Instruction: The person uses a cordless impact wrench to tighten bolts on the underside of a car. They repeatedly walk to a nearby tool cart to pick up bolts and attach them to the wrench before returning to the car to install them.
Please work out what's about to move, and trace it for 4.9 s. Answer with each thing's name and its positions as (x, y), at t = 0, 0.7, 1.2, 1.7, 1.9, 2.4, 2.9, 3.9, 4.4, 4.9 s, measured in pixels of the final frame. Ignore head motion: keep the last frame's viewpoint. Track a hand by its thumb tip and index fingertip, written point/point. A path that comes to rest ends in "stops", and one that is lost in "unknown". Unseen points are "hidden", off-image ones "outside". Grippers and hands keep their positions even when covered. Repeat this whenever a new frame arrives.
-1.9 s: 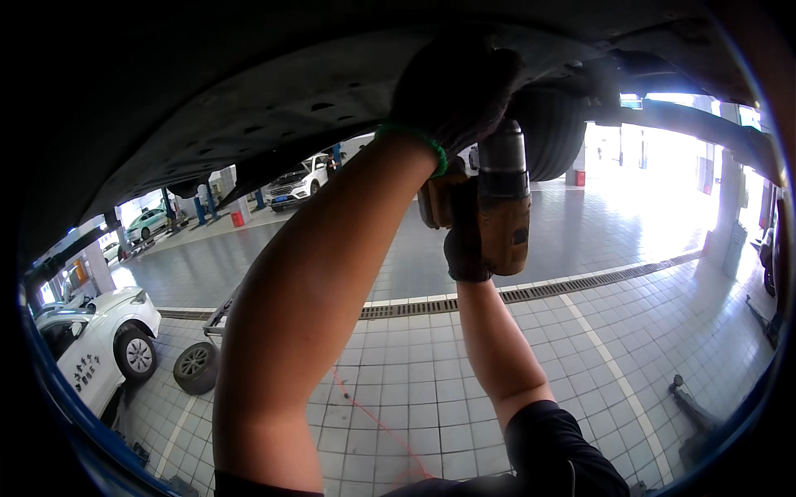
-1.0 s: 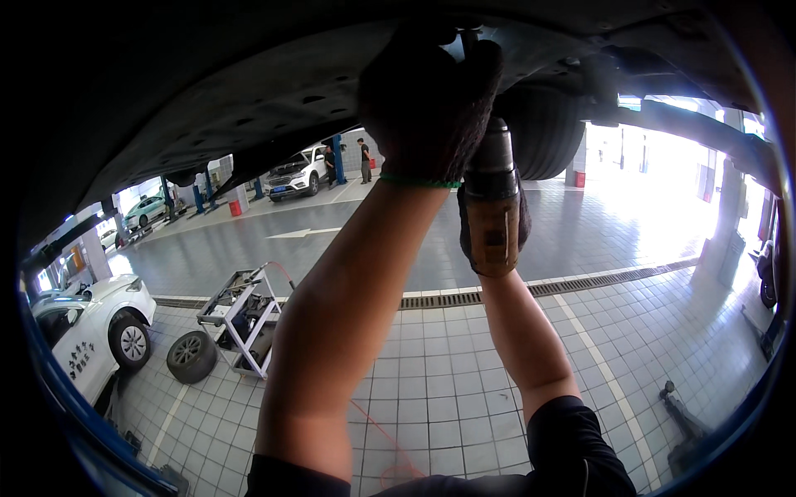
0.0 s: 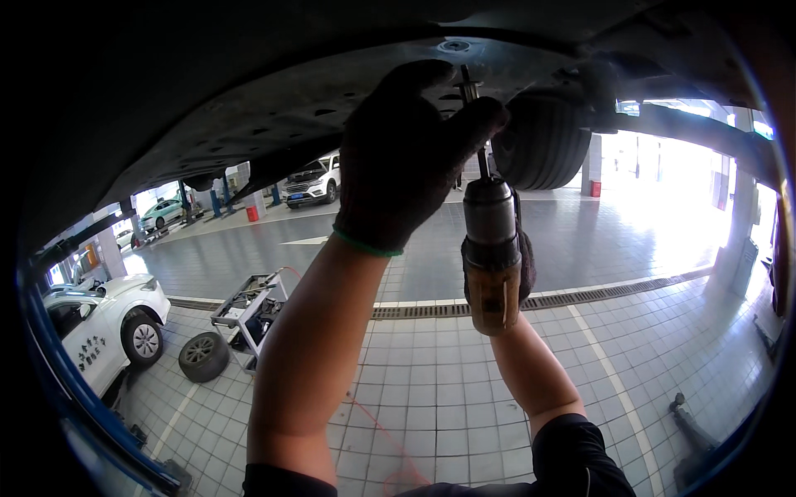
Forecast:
yellow cordless impact wrench: (491, 255) (498, 271) (476, 232) (463, 208) (469, 194) (467, 206) (472, 207) (472, 203) (475, 202) (480, 203)
bolt with washer: (466, 78) (477, 108) (451, 70) (452, 53) (460, 47) hidden hidden hidden hidden hidden
left hand: (477, 123)/(475, 91) (436, 73)/(408, 41) (432, 63)/(403, 48) (437, 64)/(401, 46) (443, 61)/(406, 43) (468, 94)/(491, 80) (472, 89)/(493, 76) (471, 85)/(480, 76) (474, 86)/(482, 77) (472, 89)/(475, 82)
right hand: (459, 234)/(476, 211) (469, 252)/(482, 234) (455, 228)/(466, 209) (441, 200)/(455, 179) (440, 182)/(457, 161) (429, 196)/(439, 178) (427, 216)/(444, 194) (409, 214)/(424, 190) (414, 214)/(431, 189) (399, 219)/(414, 194)

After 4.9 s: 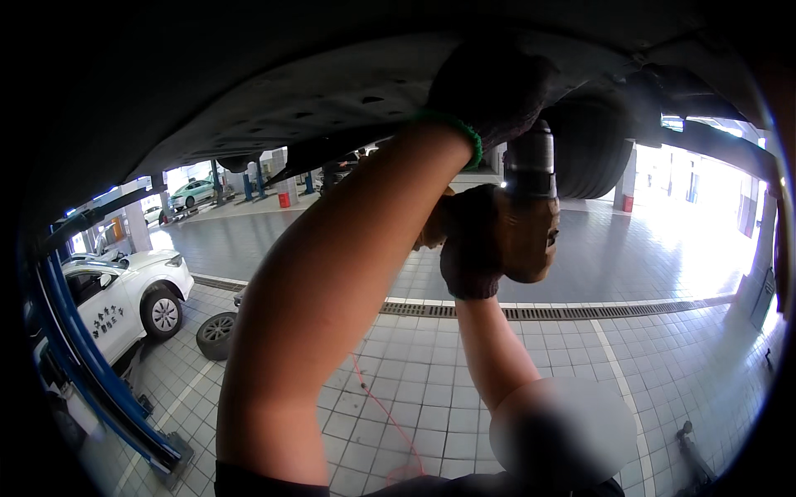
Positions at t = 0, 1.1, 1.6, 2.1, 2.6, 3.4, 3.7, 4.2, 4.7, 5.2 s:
yellow cordless impact wrench: (525, 204) (516, 207) (521, 207) (518, 203) (530, 205) (553, 202) (528, 198) (511, 338) (490, 466) (368, 433)
left hand: (529, 86)/(533, 79) (522, 92)/(519, 94) (531, 54)/(517, 59) (531, 86)/(526, 80) (533, 52)/(525, 57) (542, 66)/(542, 62) (537, 66)/(540, 64) (476, 295)/(488, 289) (298, 490)/(298, 491) (272, 425)/(276, 428)
right hand: (442, 213)/(460, 188) (456, 209)/(454, 192) (444, 207)/(452, 189) (476, 200)/(491, 182) (497, 197)/(508, 179) (500, 210)/(509, 191) (497, 208)/(504, 189) (494, 318)/(498, 296) (472, 466)/(481, 462) (357, 439)/(357, 429)

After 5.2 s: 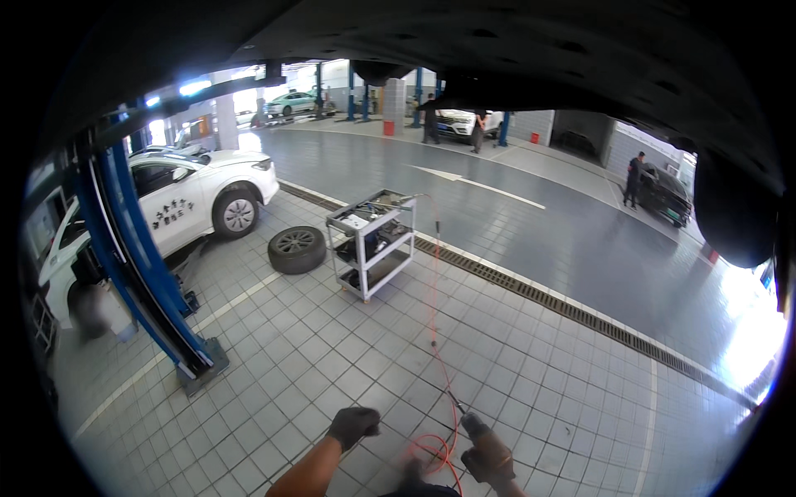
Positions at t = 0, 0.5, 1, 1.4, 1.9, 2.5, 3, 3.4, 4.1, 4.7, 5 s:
yellow cordless impact wrench: (486, 445) (391, 378) (291, 278) (278, 253) (283, 220) (264, 130) (265, 127) (256, 130) (278, 118) (291, 123) (293, 118)
bolt with washer: hidden hidden hidden (195, 195) (218, 153) (238, 59) (238, 58) (232, 63) (252, 46) stops
left hand: (372, 412)/(374, 414) (317, 326)/(323, 327) (234, 223)/(239, 220) (214, 199)/(217, 194) (234, 154)/(242, 151) (213, 85)/(199, 77) (218, 80)/(208, 72) (221, 83)/(212, 77) (243, 82)/(244, 75) (269, 63)/(272, 61) (267, 60)/(271, 59)
right hand: (471, 449)/(474, 437) (381, 385)/(384, 382) (275, 292)/(283, 274) (264, 269)/(268, 260) (274, 214)/(278, 203) (260, 125)/(265, 112) (260, 123)/(266, 111) (253, 125)/(259, 110) (271, 114)/(281, 102) (280, 118)/(289, 106) (278, 120)/(287, 108)

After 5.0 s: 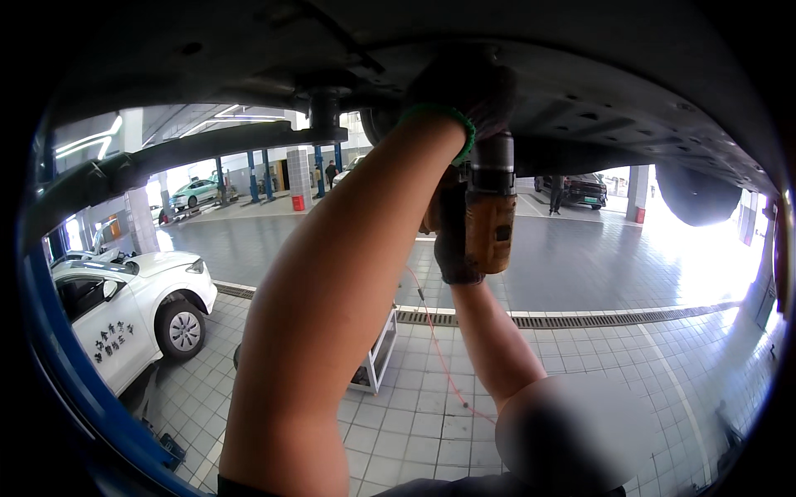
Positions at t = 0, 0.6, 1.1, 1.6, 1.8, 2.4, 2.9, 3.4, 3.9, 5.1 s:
yellow cordless impact wrench: (490, 199) (506, 209) (515, 397) (536, 491) (535, 475) (477, 417) (426, 360) (392, 315) (394, 323) (368, 318)
left hand: (490, 88)/(489, 88) (510, 96)/(512, 97) (433, 397)/(434, 395) (332, 484)/(329, 486) (357, 465)/(351, 466) (324, 479)/(318, 487) (339, 349)/(336, 354) (360, 309)/(359, 312) (326, 304)/(325, 305) (337, 293)/(339, 296)
right hand: (441, 200)/(462, 180) (469, 220)/(488, 201) (505, 405)/(512, 394) (525, 492)/(534, 490) (522, 484)/(531, 481) (477, 424)/(481, 421) (422, 367)/(427, 366) (390, 319)/(391, 315) (384, 327)/(389, 329) (362, 319)/(371, 320)

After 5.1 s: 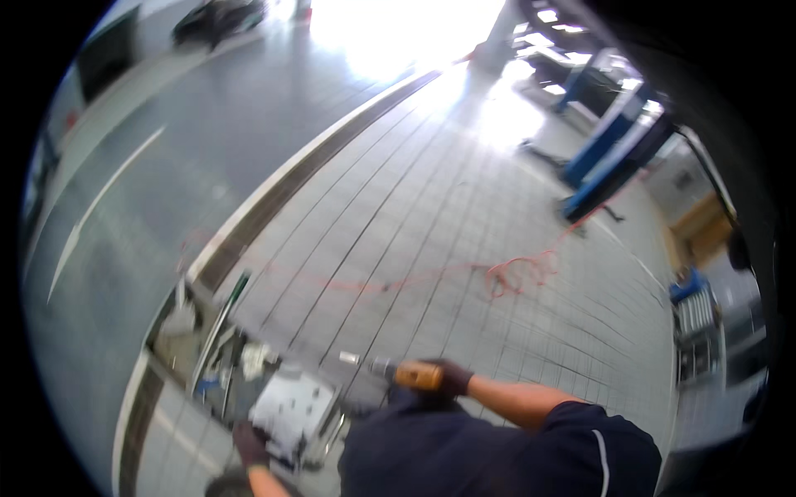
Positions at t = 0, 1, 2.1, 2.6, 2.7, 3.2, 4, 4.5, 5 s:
yellow cordless impact wrench: (404, 374) (423, 375) (559, 335) (619, 267) (635, 252) (638, 173) (606, 71) (601, 42) (608, 41)
bolt with washer: hidden (240, 428) (520, 315) (647, 201) (667, 187) (645, 110) (629, 25) (631, 8) (636, 9)
left hand: (247, 420)/(250, 417) (247, 433)/(242, 430) (516, 317)/(525, 306) (651, 194)/(644, 192) (672, 180)/(664, 177) (631, 107)/(631, 88) (627, 16)/(629, 16) (629, 9)/(630, 11) (628, 11)/(634, 21)
right hand: (415, 387)/(408, 368) (424, 392)/(415, 376) (555, 352)/(550, 340) (615, 272)/(613, 258) (634, 253)/(632, 241) (635, 169)/(634, 161) (606, 73)/(604, 65) (602, 45)/(600, 37) (608, 42)/(609, 36)

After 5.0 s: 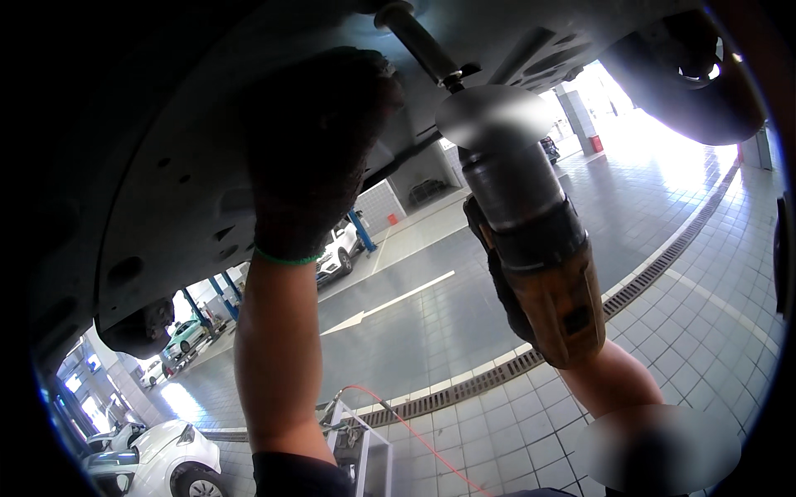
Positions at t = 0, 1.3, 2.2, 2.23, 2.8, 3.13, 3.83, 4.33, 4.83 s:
yellow cordless impact wrench: (535, 248) (512, 228) (552, 327) (556, 339) (609, 480) outside (434, 478) (407, 491) outside
left hand: (359, 106)/(405, 75) (385, 120)/(395, 102) (393, 165)/(391, 130) (391, 203)/(387, 169) outside outside outside (276, 465)/(277, 465) (283, 455)/(283, 454)
right hand: (556, 243)/(538, 216) (463, 247)/(476, 213) (554, 329)/(560, 267) (561, 344)/(565, 289) outside/(604, 494) outside (437, 492)/(443, 488) outside outside

